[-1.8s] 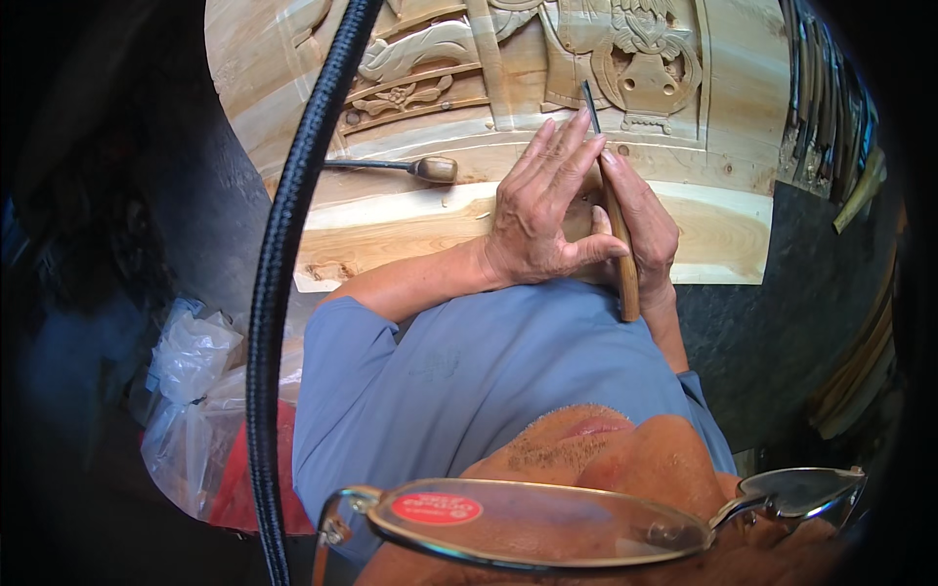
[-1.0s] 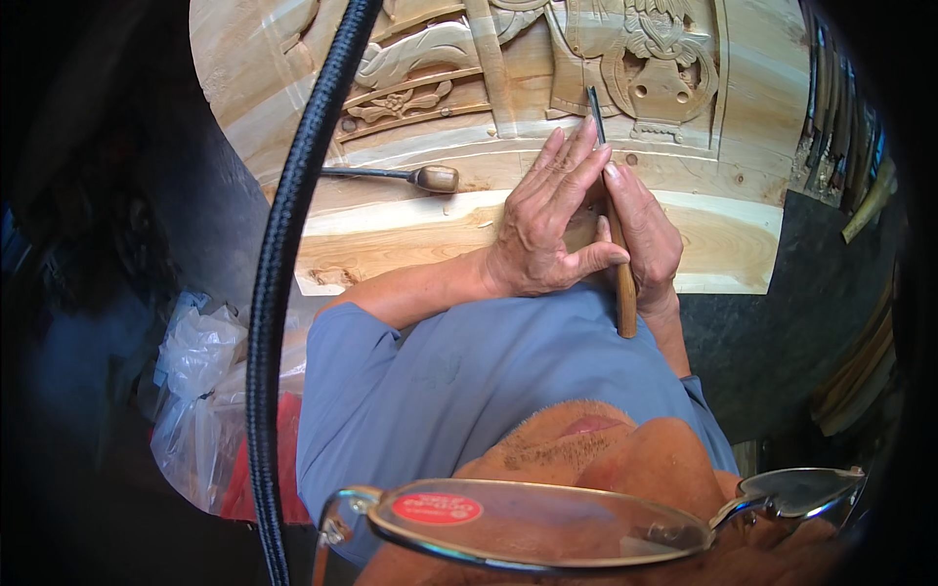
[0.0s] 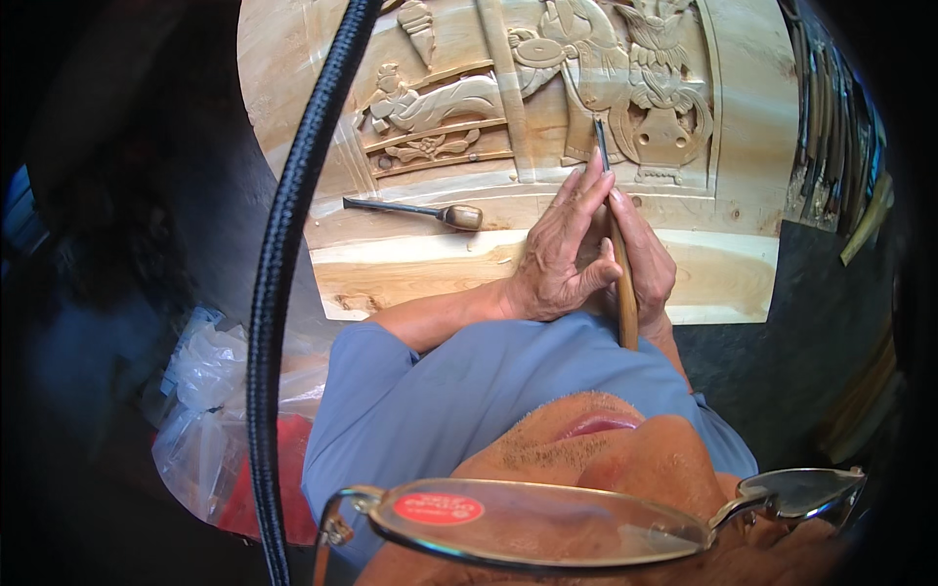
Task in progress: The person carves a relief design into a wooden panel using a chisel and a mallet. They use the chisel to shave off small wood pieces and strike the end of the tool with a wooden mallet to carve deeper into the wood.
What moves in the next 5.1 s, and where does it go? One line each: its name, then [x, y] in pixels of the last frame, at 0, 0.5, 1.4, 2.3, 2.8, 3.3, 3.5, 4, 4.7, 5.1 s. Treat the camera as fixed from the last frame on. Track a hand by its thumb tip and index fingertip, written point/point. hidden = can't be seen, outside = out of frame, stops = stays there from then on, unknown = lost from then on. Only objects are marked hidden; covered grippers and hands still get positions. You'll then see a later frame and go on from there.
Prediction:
narrow chisel with long brown wooden handle: [617, 242] [613, 235] [615, 265] [604, 265] [586, 252] [584, 256] [582, 255] [578, 245] [583, 224] [585, 252]
left hand: [621, 277]/[607, 172] [620, 267]/[603, 165] [627, 290]/[613, 199] [617, 277]/[604, 195] [599, 291]/[584, 173] [594, 301]/[584, 179] [593, 299]/[583, 178] [591, 300]/[582, 169] [593, 270]/[581, 148] [597, 284]/[582, 183]
right hand: [608, 227]/[617, 191] [601, 223]/[615, 186] [599, 262]/[615, 225] [594, 262]/[606, 223] [562, 245]/[589, 202] [565, 244]/[586, 208] [564, 242]/[583, 206] [565, 234]/[578, 200] [568, 214]/[581, 180] [568, 243]/[584, 207]

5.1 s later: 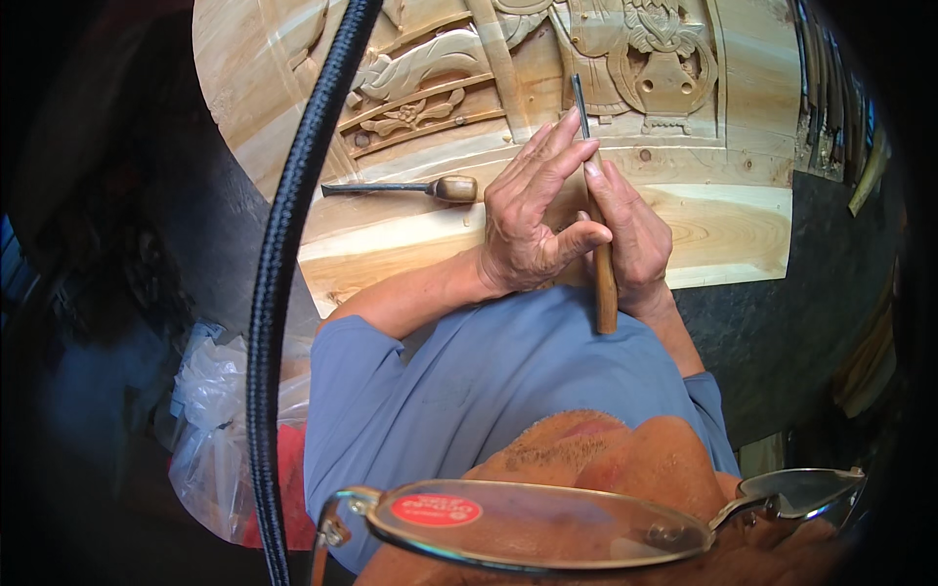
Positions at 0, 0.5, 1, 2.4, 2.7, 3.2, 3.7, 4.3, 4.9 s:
narrow chisel with long brown wooden handle: [598, 214] [598, 218] [589, 207] [599, 201] [592, 193] [597, 184] [613, 209] [620, 210] [612, 201]
left hand: [616, 249]/[586, 138] [620, 254]/[588, 138] [613, 256]/[582, 130] [617, 251]/[587, 120] [613, 246]/[582, 111] [619, 246]/[585, 107] [626, 247]/[602, 136] [626, 272]/[596, 128] [620, 241]/[596, 123]
right hand: [576, 206]/[591, 164] [577, 202]/[590, 163] [571, 196]/[584, 156] [579, 187]/[592, 147] [574, 182]/[588, 144] [577, 181]/[591, 139] [594, 203]/[607, 164] [607, 199]/[611, 157] [594, 190]/[606, 150]

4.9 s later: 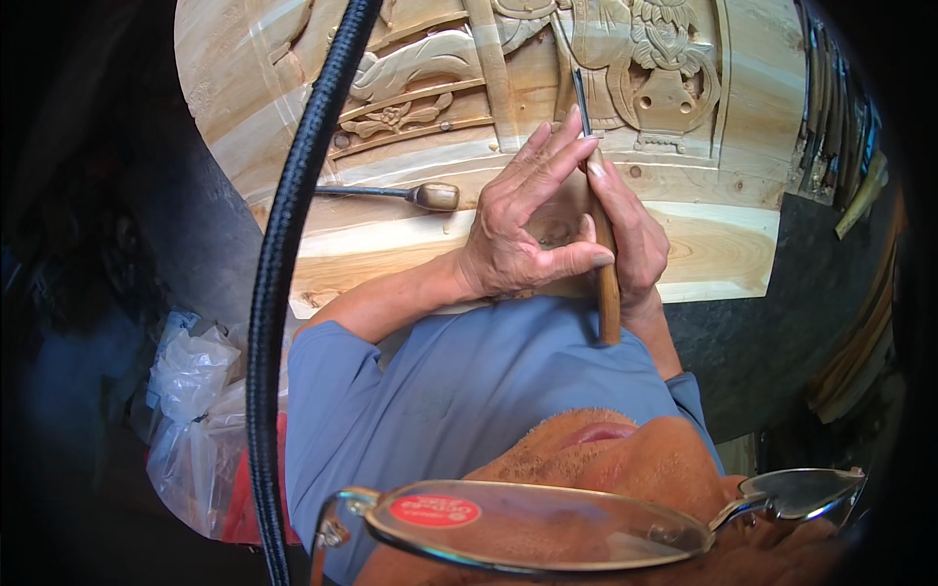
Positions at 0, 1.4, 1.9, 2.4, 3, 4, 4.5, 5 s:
narrow chisel with long brown wooden handle: [599, 218] [564, 220] [563, 220] [562, 219] [551, 219] [562, 214] [564, 222] [561, 209]
left hand: [604, 258]/[590, 138] [578, 254]/[565, 137] [585, 251]/[566, 138] [582, 250]/[566, 138] [562, 272]/[559, 134] [578, 253]/[565, 131] [579, 252]/[566, 137] [576, 241]/[569, 129]
right hand: [581, 204]/[598, 167] [543, 210]/[570, 165] [542, 208]/[571, 167] [543, 206]/[570, 167] [543, 202]/[564, 158] [552, 196]/[568, 155] [554, 203]/[571, 161] [551, 190]/[572, 151]

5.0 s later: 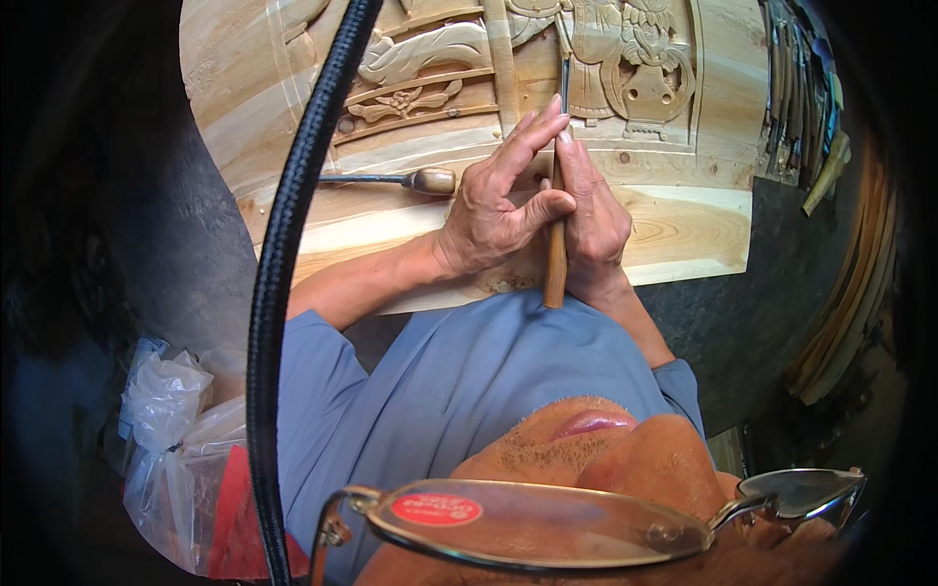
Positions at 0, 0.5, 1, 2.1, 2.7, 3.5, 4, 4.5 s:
narrow chisel with long brown wooden handle: [558, 190] [569, 177] [570, 195] [654, 198] [651, 211] [715, 245] [651, 224] [645, 224]
left hand: [578, 215]/[563, 117] [586, 211]/[567, 105] [582, 220]/[566, 120] [595, 264]/[600, 166] [610, 252]/[613, 193] [563, 191]/[548, 182] [592, 213]/[579, 203] [594, 212]/[582, 202]
right hand: [545, 176]/[567, 136] [553, 163]/[579, 119] [555, 180]/[577, 135] [638, 192]/[655, 155] [616, 210]/[643, 172] [730, 263]/[704, 214] [645, 228]/[644, 196] [635, 223]/[638, 193]

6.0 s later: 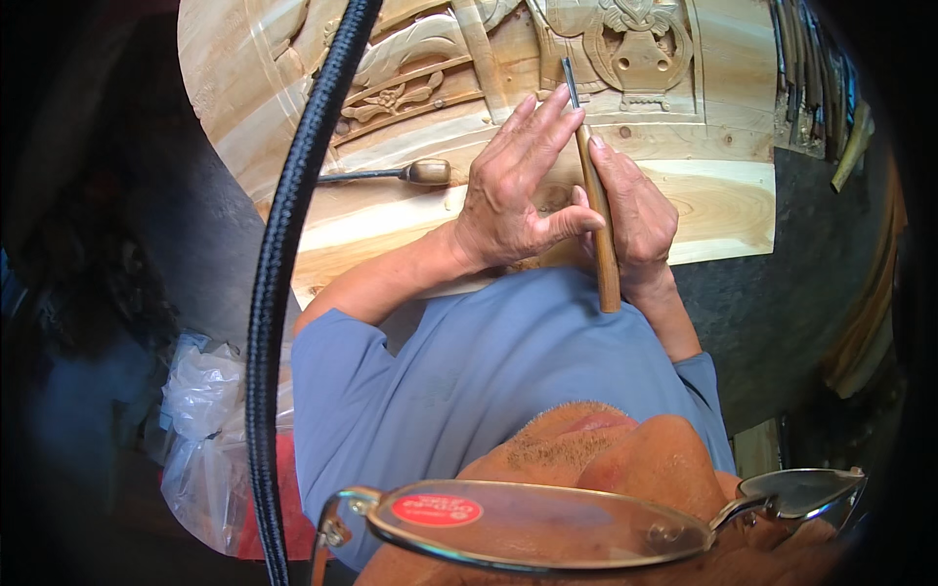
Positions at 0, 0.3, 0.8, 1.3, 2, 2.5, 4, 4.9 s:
narrow chisel with long brown wooden handle: [595, 190] [593, 192] [581, 190] [577, 177] [574, 191] [575, 174] [732, 200] [701, 182]
left hand: [604, 233]/[580, 111] [603, 236]/[578, 115] [595, 221]/[570, 109] [593, 220]/[568, 106] [588, 221]/[563, 113] [590, 214]/[563, 101] [602, 248]/[597, 188] [616, 276]/[619, 257]
right hand: [577, 182]/[597, 140] [578, 181]/[595, 139] [566, 177]/[587, 137] [564, 172]/[584, 133] [557, 181]/[578, 141] [557, 167]/[579, 126] [723, 190]/[742, 165] [687, 169]/[709, 147]

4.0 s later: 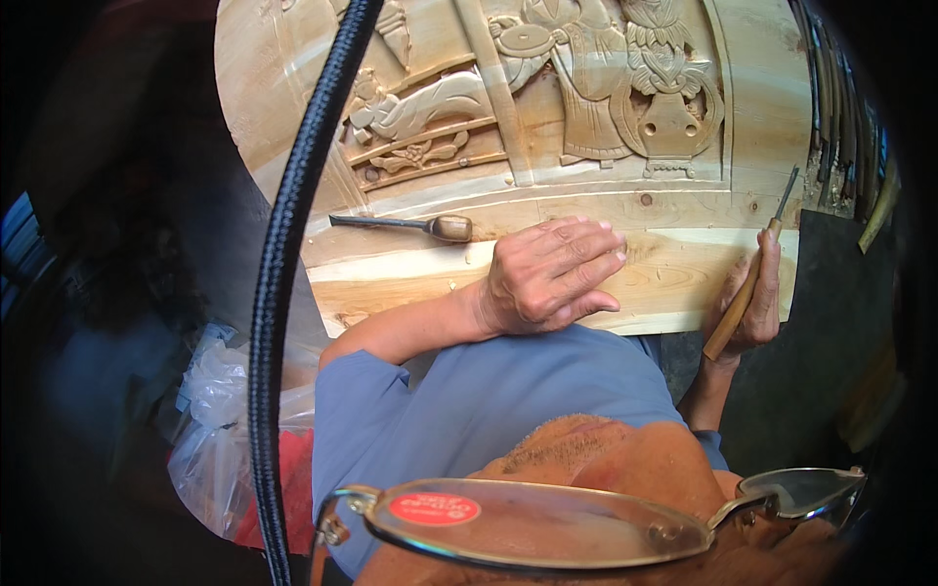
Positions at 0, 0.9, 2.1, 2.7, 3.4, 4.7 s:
narrow chisel with long brown wooden handle: [756, 267] [728, 245] [715, 242] hidden hidden hidden
left hand: [617, 308]/[620, 249] [630, 334]/[634, 316] [644, 345]/[643, 337] [635, 321]/[637, 314] [638, 332]/[637, 322] [627, 208]/[587, 65]
right hand: [750, 254]/[771, 232] [716, 229]/[739, 213] [708, 231]/[727, 211] unknown

